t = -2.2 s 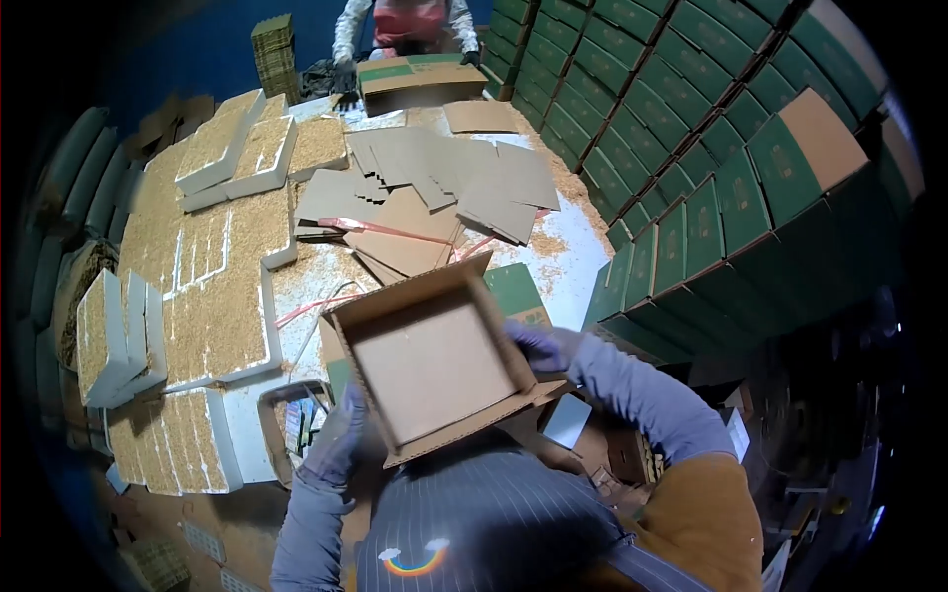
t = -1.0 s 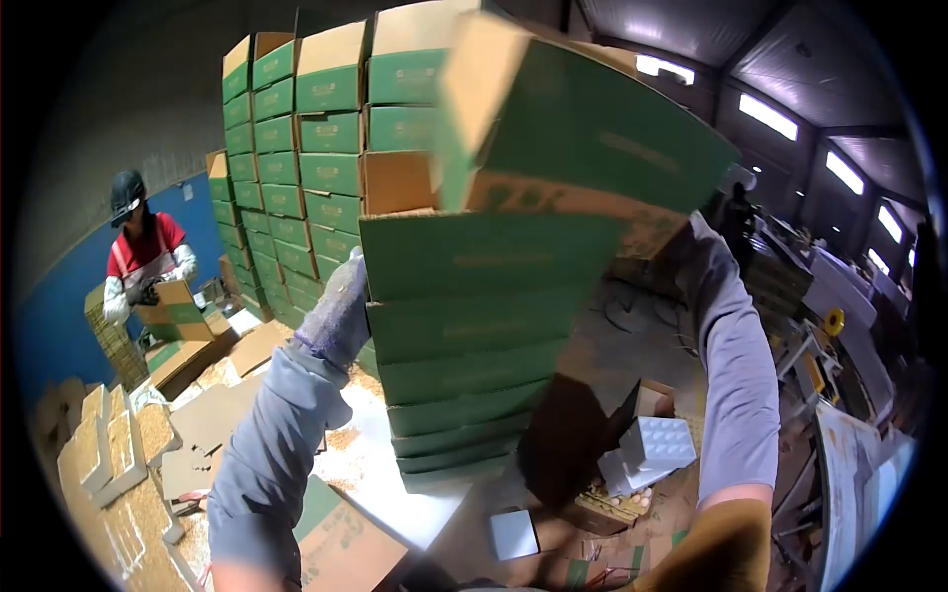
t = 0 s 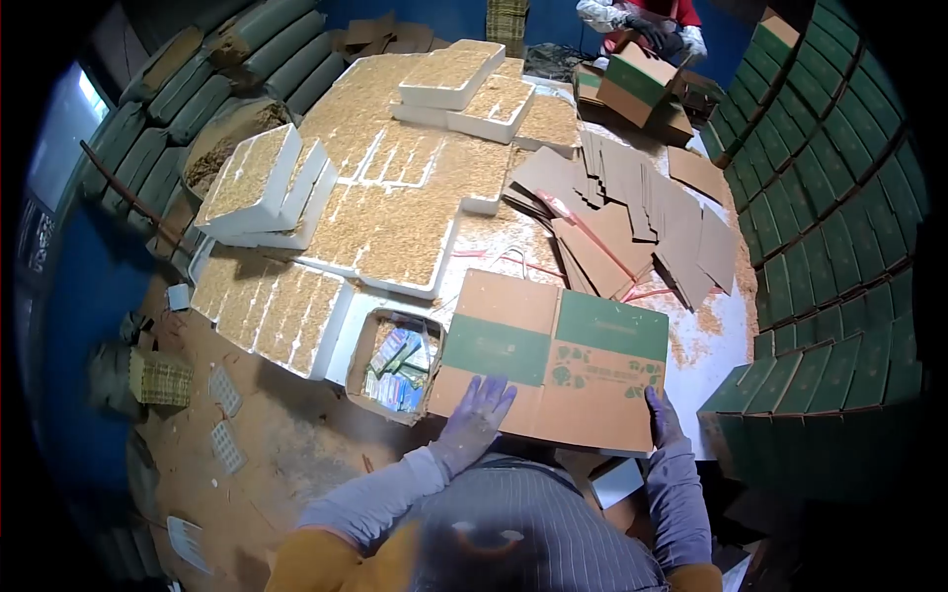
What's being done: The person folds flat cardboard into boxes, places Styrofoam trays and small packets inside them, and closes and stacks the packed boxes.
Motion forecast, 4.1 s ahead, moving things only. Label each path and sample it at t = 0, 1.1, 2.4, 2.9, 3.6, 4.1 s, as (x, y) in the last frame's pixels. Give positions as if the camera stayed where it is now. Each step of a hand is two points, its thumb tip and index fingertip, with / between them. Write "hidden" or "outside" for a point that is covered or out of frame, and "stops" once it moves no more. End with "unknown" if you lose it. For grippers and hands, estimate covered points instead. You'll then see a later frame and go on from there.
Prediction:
green and brown cardboard box: (551, 360) (603, 382) (599, 343) (602, 334) (595, 351) (633, 318)
Styrofoam tray filled with husks: (407, 244) (407, 244) (412, 243) (427, 213) (594, 332) (599, 335)
brown cardboard liner sheet: hidden hidden hidden hidden (635, 231) (589, 244)
left hand: (504, 435)/(513, 393) (586, 345)/(634, 338) (407, 280)/(388, 276) (380, 243)/(393, 243) (544, 338)/(501, 277) (544, 337)/(526, 296)
right hand: (652, 388)/(649, 378) (609, 410)/(599, 397) (695, 310)/(684, 311) (693, 301)/(681, 298) (661, 267)/(649, 285) (599, 229)/(591, 215)

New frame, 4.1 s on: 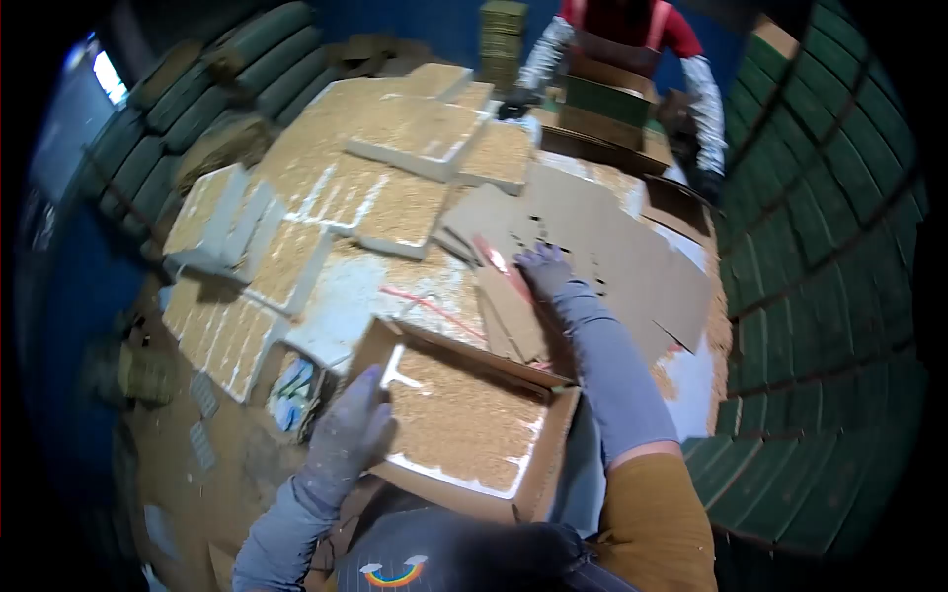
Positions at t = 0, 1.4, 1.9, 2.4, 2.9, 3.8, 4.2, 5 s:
green and brown cardboard box: (459, 422) (382, 437) (443, 417) (521, 572) hidden hidden hidden hidden
green and brown cardboard box: (305, 378) (305, 378) (305, 378) (305, 378) (305, 378) (305, 378) (386, 444) (296, 462)
brown cardboard liner sheet: (518, 296) (435, 429) (452, 412) (532, 541) hidden hidden hidden hidden
left hand: (385, 417)/(369, 374) (390, 403)/(383, 393) (361, 358)/(378, 356) (476, 450)/(491, 409) unknown
right hand: (529, 281)/(522, 264) (421, 468)/(419, 451) (530, 436)/(538, 413) (555, 577)/(578, 548) unknown

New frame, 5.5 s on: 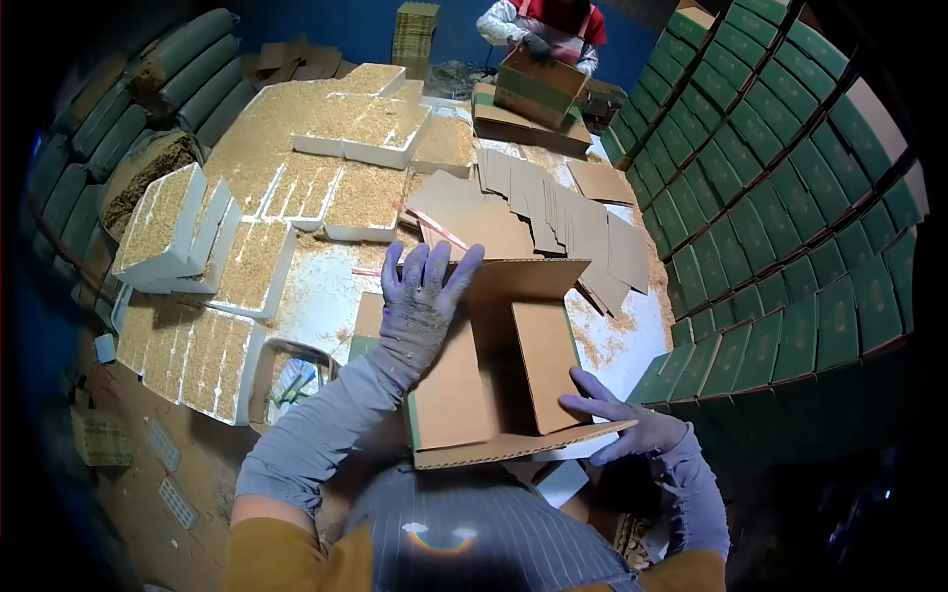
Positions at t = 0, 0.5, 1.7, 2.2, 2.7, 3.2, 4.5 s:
green and brown cardboard box: (496, 363) (488, 370) (477, 399) (470, 397) (466, 389) (466, 389) (456, 389)
Styrofoam tray filled with husks: (160, 222) (160, 222) (519, 304) (473, 389) (452, 395) (452, 395) hidden
brown cardboard liner sheet: (477, 225) (477, 225) (477, 225) (477, 225) (469, 235) (602, 261) (460, 398)
left hand: (461, 305)/(467, 246) (401, 340)/(399, 314) (416, 299)/(406, 265) (432, 382)/(394, 324) (385, 388)/(352, 351) (278, 390)/(268, 395) (376, 384)/(373, 364)
right hand: (581, 422)/(568, 382) (605, 334)/(587, 299) (556, 305)/(538, 308) (546, 304)/(537, 308) (517, 248)/(511, 238) (635, 284)/(635, 269) (538, 393)/(534, 375)

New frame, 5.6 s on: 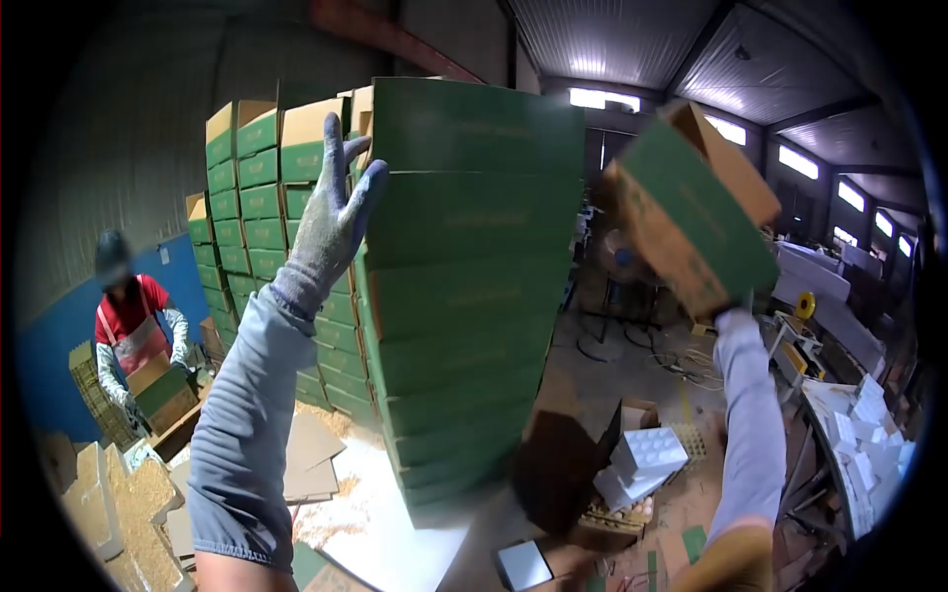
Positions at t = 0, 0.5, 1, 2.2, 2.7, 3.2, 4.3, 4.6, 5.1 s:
green and brown cardboard box: (471, 218) (471, 218) (441, 319) (502, 201) (468, 248) hidden hidden hidden hidden
green and brown cardboard box: (474, 129) (474, 129) (429, 208) (505, 127) hidden hidden hidden hidden hidden
green and brown cardboard box: (693, 207) (459, 54) hidden hidden hidden hidden hidden hidden hidden
green and brown cardboard box: (326, 573) (326, 573) (326, 573) (326, 573) (326, 573) (326, 573) outside (273, 471) (366, 455)
stack of green cardboard boxes: (462, 363) (462, 363) (442, 419) (496, 332) (489, 356) stops
left hand: (374, 170)/(329, 119) (378, 192)/(363, 149) (351, 379)/(353, 379) (492, 434)/(488, 429) unknown
right hand: (698, 235)/(683, 225) (560, 137)/(559, 136) (574, 127)/(568, 125) (577, 177)/(562, 174) unknown

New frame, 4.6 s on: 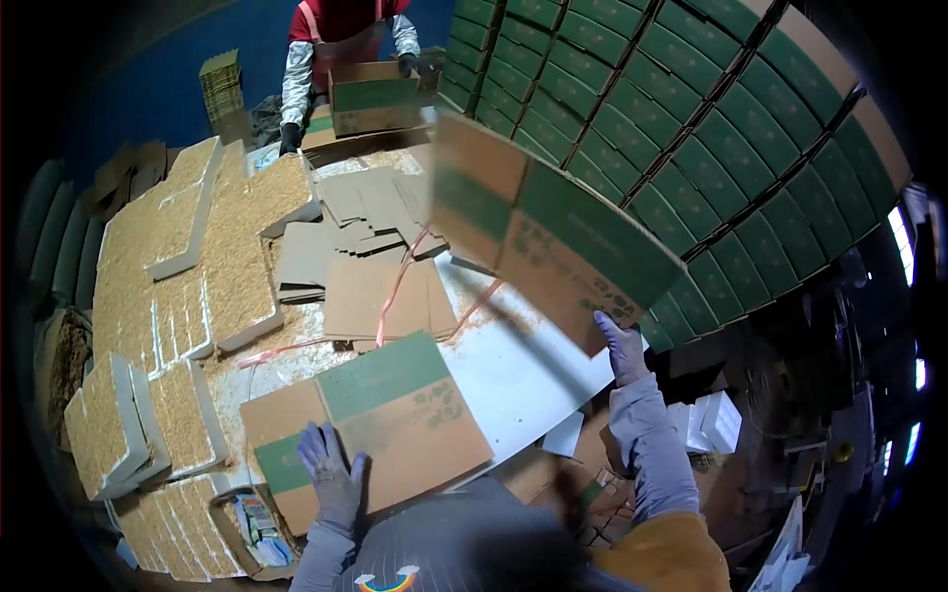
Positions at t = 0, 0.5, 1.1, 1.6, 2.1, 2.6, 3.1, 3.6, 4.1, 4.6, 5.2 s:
green and brown cardboard box: (548, 237) (581, 254) (528, 252) (326, 525) (292, 525) (343, 456) (339, 433) (396, 413) (396, 408) (390, 407) (382, 444)
Styrofoam tray filled with husks: (241, 300) (241, 300) (241, 300) (241, 300) (241, 300) (241, 300) (241, 300) (240, 298) (240, 300) (190, 342) (349, 394)
left hand: (360, 461)/(323, 431) (359, 458)/(327, 424) (360, 444)/(328, 410) (288, 476)/(277, 446) (253, 484)/(236, 436) (316, 391)/(278, 342) (326, 492)/(314, 458) (252, 316)/(266, 323) (240, 322)/(235, 345) (162, 382)/(165, 368) (273, 433)/(263, 401)
right hand: (593, 316)/(590, 308) (585, 294)/(587, 285) (583, 317)/(572, 303) (444, 401)/(434, 344) (431, 432)/(440, 421) (493, 443)/(443, 426) (442, 373)/(431, 322) (468, 348)/(454, 334) (464, 346)/(451, 328) (456, 324)/(448, 329) (407, 315)/(396, 311)

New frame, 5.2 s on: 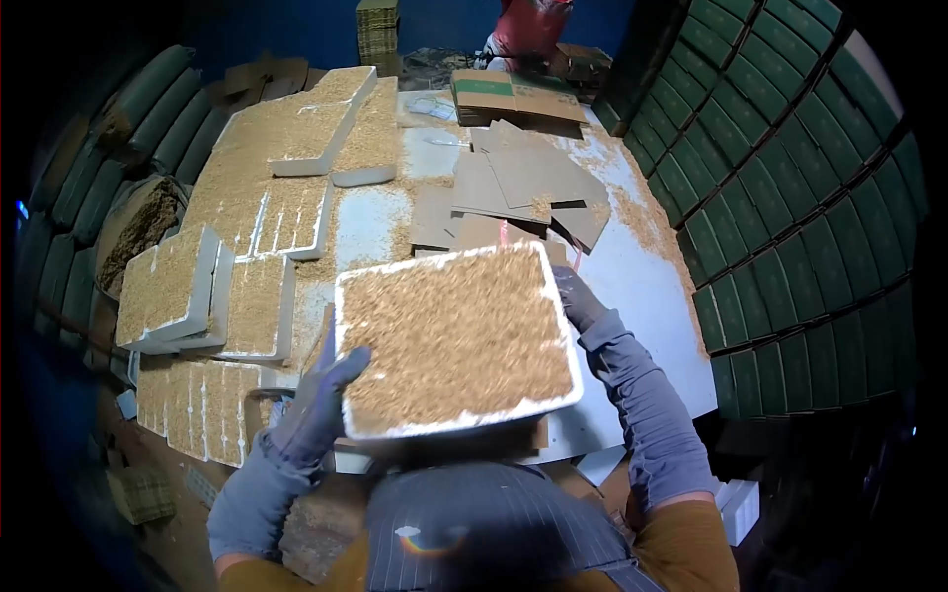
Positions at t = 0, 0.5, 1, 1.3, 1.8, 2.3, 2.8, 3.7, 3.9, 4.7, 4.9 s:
green and brown cardboard box: (459, 400) (458, 385) (458, 385) (458, 385) (458, 385) (458, 385) (455, 387) (643, 386) (633, 394) stops
green and brown cardboard box: (365, 360) (365, 360) (365, 360) (365, 360) (365, 360) (365, 360) (365, 360) (429, 377) (438, 381) (465, 387) (459, 369)
Styrofoam tray filled with husks: (456, 340) (462, 380) (442, 389) (442, 389) (442, 389) hidden hidden hidden hidden hidden hidden
brown cardboard liner sheet: (504, 234) (498, 263) (514, 233) (556, 213) (456, 325) (452, 383) (458, 390) (655, 380) (649, 383) hidden hidden
small blue and white packet: hidden hidden (273, 416) (269, 433) (429, 352) hidden hidden hidden hidden hidden hidden
left hand: (370, 348)/(365, 316) (404, 388)/(373, 348) (291, 426)/(283, 428) (275, 424)/(269, 434) (428, 386)/(415, 384) (386, 431)/(362, 424) (355, 364)/(359, 351) (403, 456)/(393, 417) (395, 469)/(398, 436) (413, 412)/(454, 372) (402, 328)/(398, 280)
right hand: (532, 288)/(521, 282) (530, 254)/(536, 231) (548, 205)/(538, 196) (631, 235)/(619, 206) (543, 364)/(526, 341) (488, 442)/(480, 434) (548, 364)/(537, 354) (673, 401)/(662, 393) (705, 390)/(721, 377) (471, 437)/(486, 422) (521, 428)/(489, 391)

